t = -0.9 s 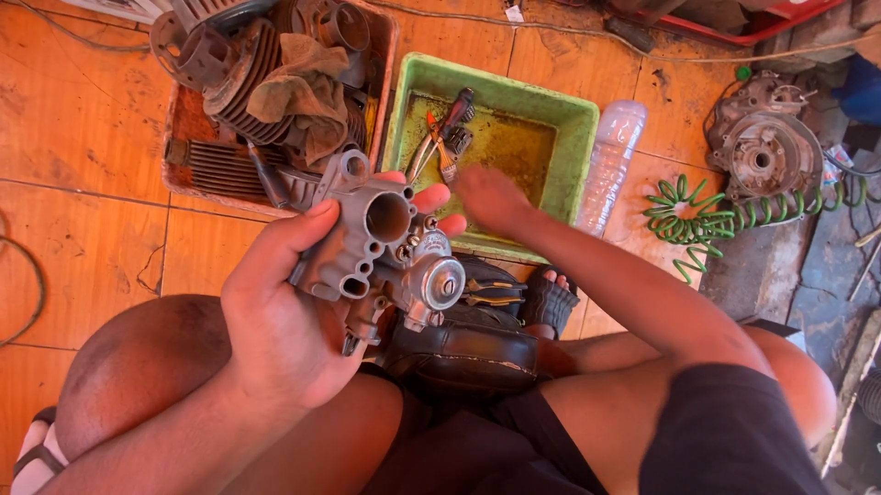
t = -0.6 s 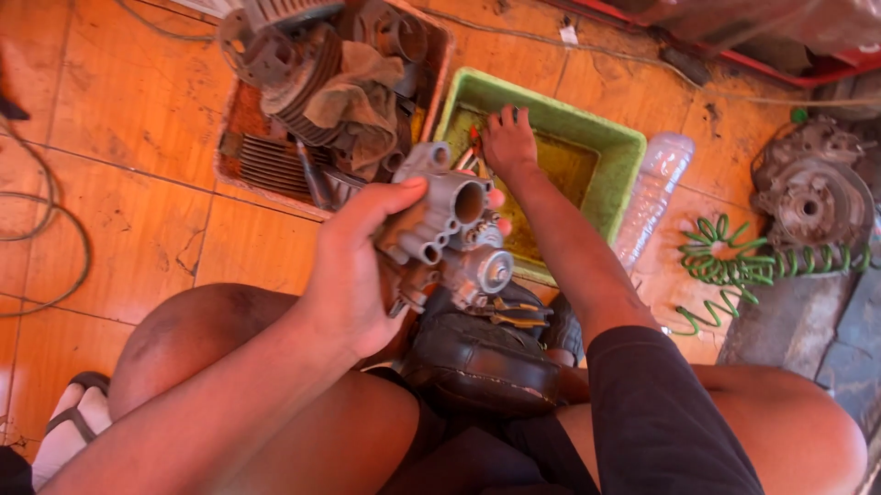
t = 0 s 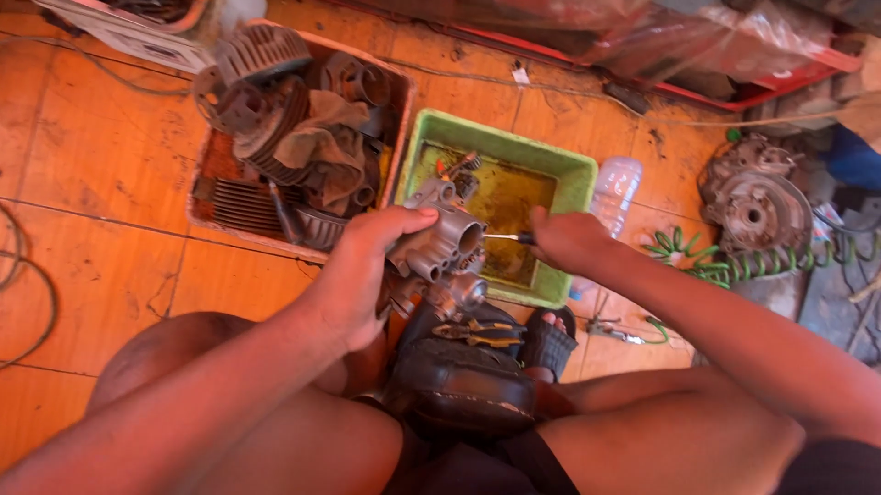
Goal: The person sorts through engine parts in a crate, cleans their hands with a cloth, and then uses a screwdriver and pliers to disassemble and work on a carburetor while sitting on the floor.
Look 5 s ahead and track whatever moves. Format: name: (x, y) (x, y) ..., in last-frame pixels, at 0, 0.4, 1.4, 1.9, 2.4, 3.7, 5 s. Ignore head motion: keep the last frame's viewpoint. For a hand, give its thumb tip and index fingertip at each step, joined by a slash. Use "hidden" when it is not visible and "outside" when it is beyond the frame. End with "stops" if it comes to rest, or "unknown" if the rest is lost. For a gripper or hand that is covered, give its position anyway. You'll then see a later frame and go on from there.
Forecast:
grey metal carburetor: (438, 254) (443, 267) (435, 308) (440, 311) (441, 309) stops
long screwdriver with black and red handle: (523, 238) (631, 366) (606, 413) (597, 413) (596, 406) (581, 403) (599, 372)
left hand: (433, 208)/(440, 232) (442, 228)/(461, 253) (420, 289)/(438, 270) (426, 292)/(441, 272) (426, 291)/(441, 273) (428, 290)/(434, 292) (435, 291)/(447, 289)
right hand: (537, 253)/(547, 238) (633, 376)/(628, 345) (607, 412)/(591, 371) (600, 411)/(581, 367) (601, 407)/(583, 365) (616, 408)/(578, 366) (632, 389)/(651, 308)

